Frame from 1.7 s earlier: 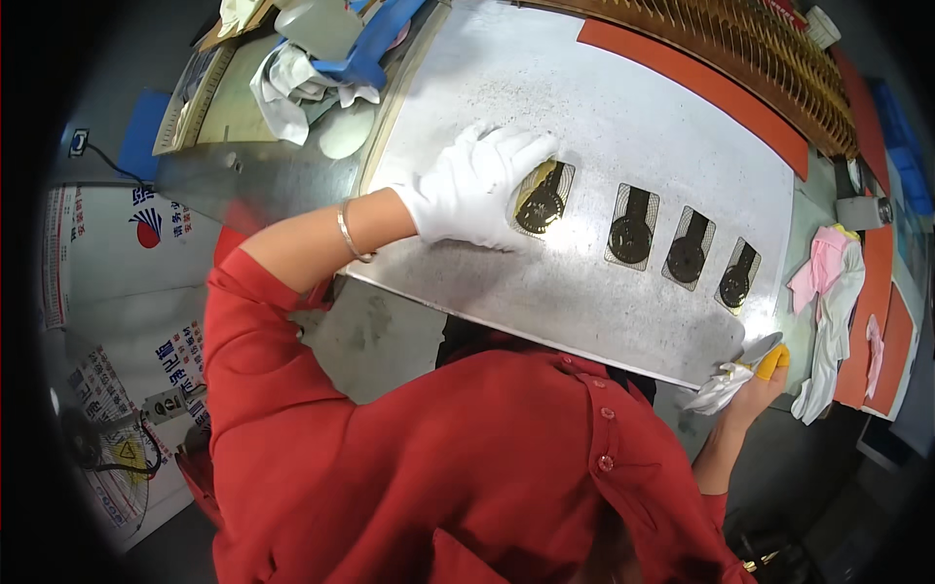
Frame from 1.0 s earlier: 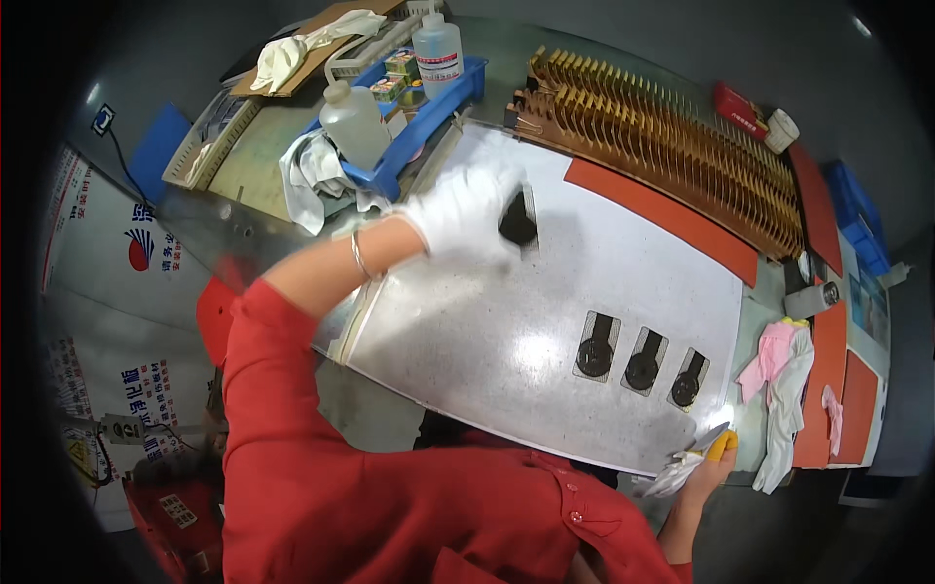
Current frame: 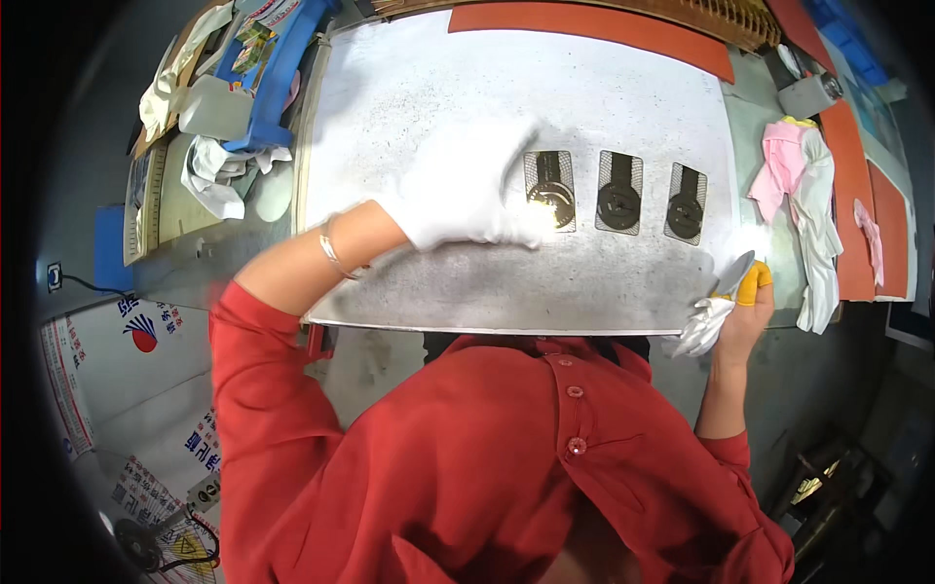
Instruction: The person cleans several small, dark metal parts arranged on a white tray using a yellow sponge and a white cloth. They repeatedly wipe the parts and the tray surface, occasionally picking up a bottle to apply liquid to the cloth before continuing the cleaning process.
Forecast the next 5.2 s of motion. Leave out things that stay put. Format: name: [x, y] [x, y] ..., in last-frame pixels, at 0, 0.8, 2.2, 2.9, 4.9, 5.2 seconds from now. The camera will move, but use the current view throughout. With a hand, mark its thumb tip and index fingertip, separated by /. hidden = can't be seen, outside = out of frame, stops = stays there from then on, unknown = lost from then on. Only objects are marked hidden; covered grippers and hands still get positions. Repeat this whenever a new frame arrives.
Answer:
small dark metal plate: [551, 191] [374, 30] hidden hidden hidden hidden
small dark metal plate: [618, 193] [618, 193] [624, 193] outside hidden hidden
small dark metal plate: [685, 203] [685, 203] [685, 203] [685, 203] [491, 72] outside
left hand: [528, 215]/[530, 111] [389, 52]/outside [611, 229]/[621, 149] [363, 25]/outside [508, 102]/[491, 36] [351, 14]/outside

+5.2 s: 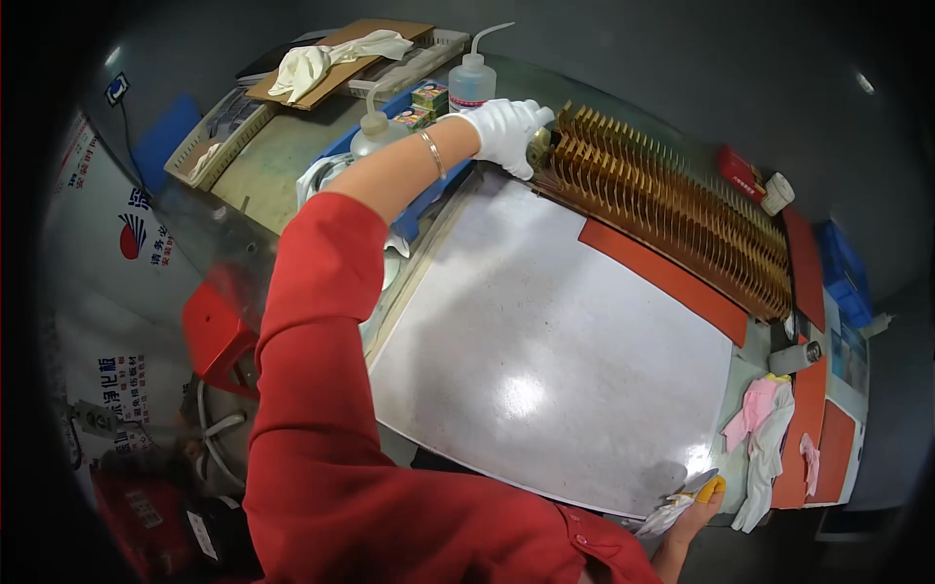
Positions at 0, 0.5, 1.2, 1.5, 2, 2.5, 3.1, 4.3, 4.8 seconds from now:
round blue and white pad: [698, 482] [702, 490] [708, 502] [706, 503] [707, 504] [707, 504] [721, 494] [725, 487] [734, 490]
white wiping cloth: [663, 517] [658, 522] [682, 526] [683, 526] [689, 523] [687, 523] [688, 520] [682, 520] [690, 522]
left hand: [524, 172]/[544, 116] [556, 169]/[589, 123] [763, 248]/[774, 210] [756, 255]/[766, 215] [759, 258]/[778, 224] [782, 258]/[787, 218] [655, 425]/[686, 380] [524, 405]/[594, 334] [519, 368]/[523, 316]
right hand: [710, 482]/[706, 476] [709, 487]/[705, 482] [713, 503]/[712, 498] [709, 506]/[706, 503] [714, 507]/[706, 506] [713, 506]/[707, 505] [728, 492]/[725, 487] [736, 489]/[734, 480] [744, 490]/[743, 482]

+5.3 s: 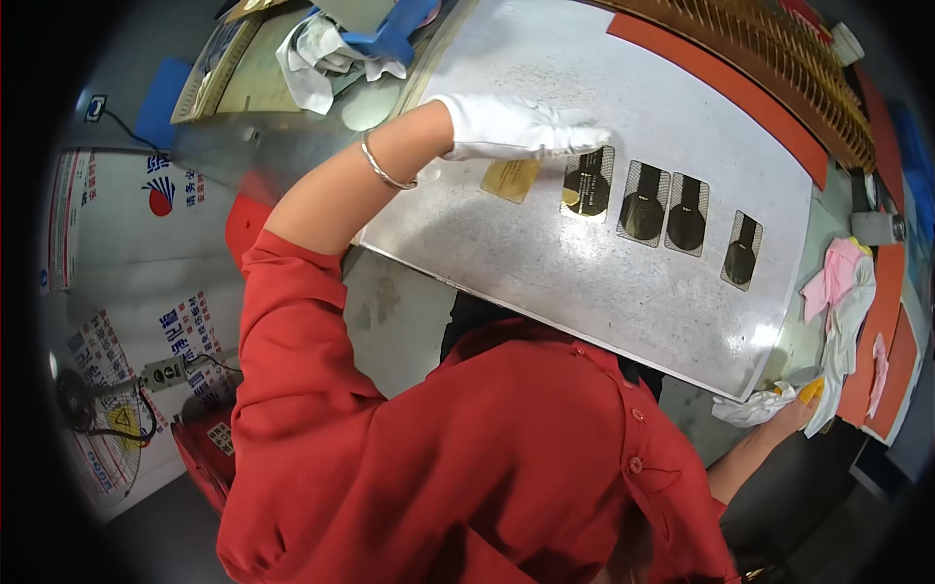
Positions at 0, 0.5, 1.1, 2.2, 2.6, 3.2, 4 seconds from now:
small dark metal plate: [687, 215] [687, 215] [687, 226] [683, 241] [702, 234] [697, 226] [697, 226]
round blue and white pad: [802, 377] [796, 379] [795, 376] [791, 376] [788, 374] [731, 373] [668, 329]
white wiping cloth: [751, 407] [748, 406] [745, 404] [746, 402] [748, 405] [723, 424] [678, 405]
left hand: [593, 152]/[580, 117] [706, 184]/[660, 148] [748, 222]/[716, 161] [716, 266]/[756, 169] [686, 257]/[733, 202] [759, 335]/[723, 329] [641, 264]/[654, 257]
right hand: [811, 384]/[811, 374] [809, 383]/[810, 370] [807, 380]/[806, 368] [802, 380]/[802, 370] [797, 373]/[802, 359] [733, 382]/[731, 324] [673, 333]/[667, 269]

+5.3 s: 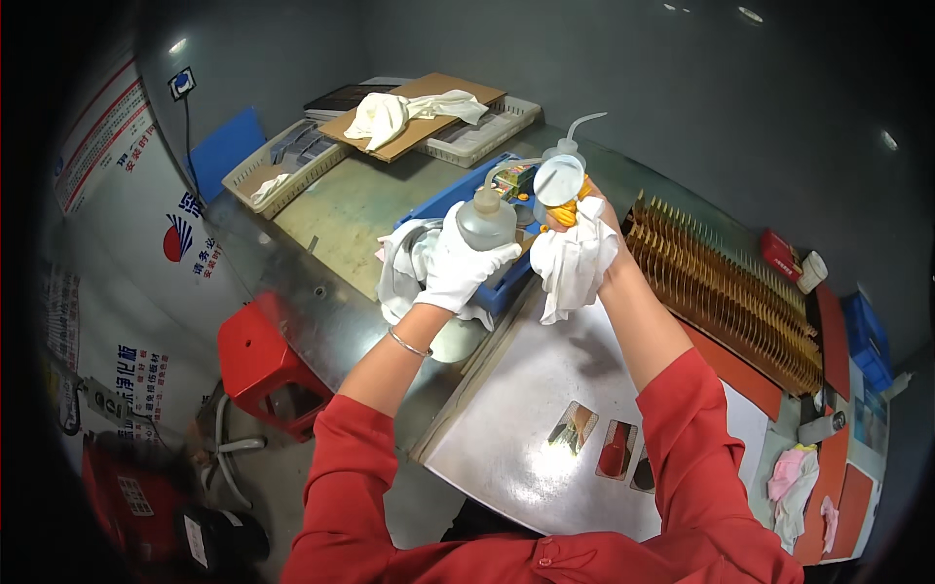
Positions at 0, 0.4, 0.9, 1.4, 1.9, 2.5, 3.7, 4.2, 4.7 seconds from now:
round blue and white pad: [558, 180] [543, 172] [545, 163] [660, 305] [745, 436] [771, 490] [736, 492] [713, 458] [706, 465]
white wiping cloth: [573, 260] [562, 249] [559, 242] [647, 381] [759, 575] hidden [734, 538] [749, 504] [733, 511]
left hand: [514, 251]/[469, 206] [511, 249]/[479, 214] [505, 250]/[475, 218] [639, 399]/[631, 341] [758, 514]/[764, 497] [784, 477]/[792, 479] [693, 500]/[724, 458] [690, 497]/[715, 447] [690, 495]/[715, 448]
right hand: [576, 172]/[559, 174] [559, 167]/[545, 163] [567, 156]/[552, 154] [669, 295]/[659, 284] [800, 525]/[794, 521] [769, 502]/[773, 497] [740, 491]/[746, 486] [718, 459]/[721, 455] [708, 465]/[716, 467]

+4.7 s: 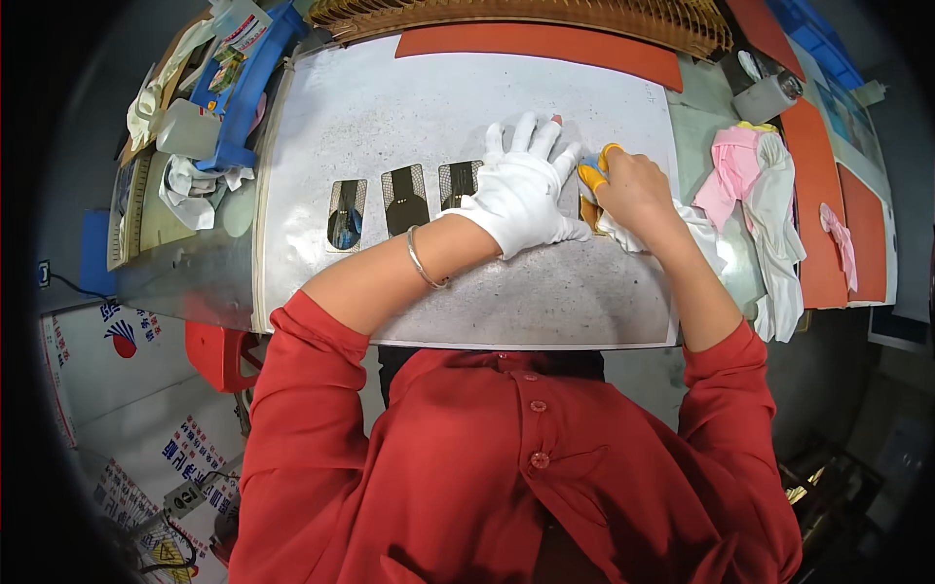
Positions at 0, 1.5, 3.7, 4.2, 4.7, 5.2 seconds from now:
round blue and white pad: [592, 175] [565, 203] [478, 167] [474, 171] [477, 203] [482, 243]
white wiping cloth: [672, 234] [607, 278] [545, 236] [548, 238] [541, 263] [553, 302]
left hand: [579, 225]/[578, 146] [500, 229]/[499, 141] [451, 230]/[426, 149] [458, 230]/[438, 147] [459, 240]/[447, 157] [450, 255]/[444, 157]
right hand: [593, 175]/[612, 174] [568, 203]/[588, 200] [490, 167]/[502, 158] [478, 175]/[492, 167] [473, 208]/[498, 208] [480, 256]/[501, 249]

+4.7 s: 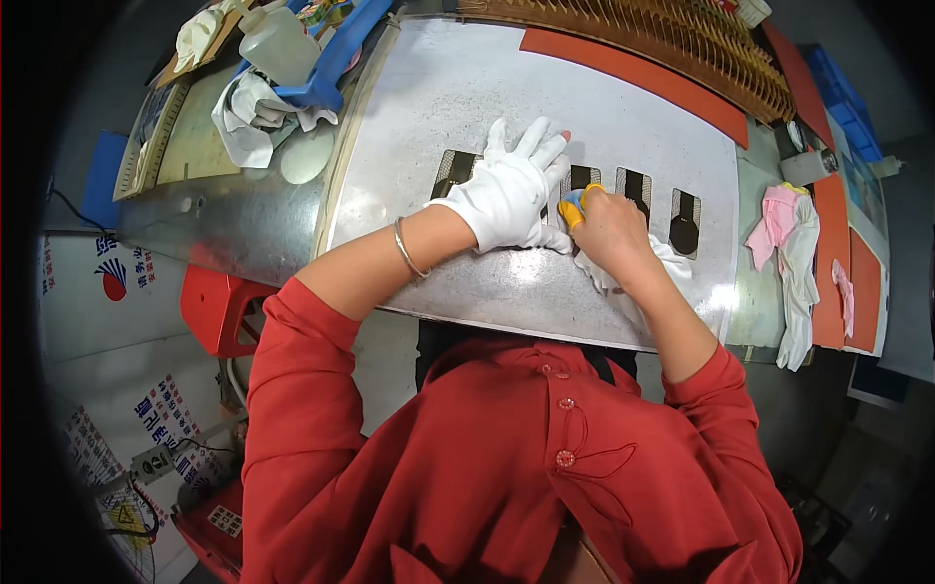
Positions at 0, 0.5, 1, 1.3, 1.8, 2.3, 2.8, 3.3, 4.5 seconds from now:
round blue and white pad: [574, 207] [575, 245] [537, 170] [521, 161] [528, 184] [528, 229] [516, 201] [455, 152] [527, 311]
white wiping cloth: [624, 273] [632, 309] [595, 242] [584, 228] [590, 256] [600, 288] [573, 270] [537, 208] [583, 356]
left hand: [559, 238]/[562, 157] [546, 249]/[561, 157] [511, 229]/[490, 146] [511, 224]/[493, 145] [513, 224]/[508, 150] [504, 246]/[506, 148] [442, 221]/[447, 138] [442, 220]/[421, 143] [433, 228]/[435, 133]
right hand: [572, 211]/[592, 215] [572, 256]/[591, 254] [546, 170]/[556, 167] [525, 163]/[540, 156] [528, 192]/[544, 187] [531, 239]/[546, 233] [512, 199]/[535, 193] [465, 156]/[473, 151] [530, 311]/[545, 304]

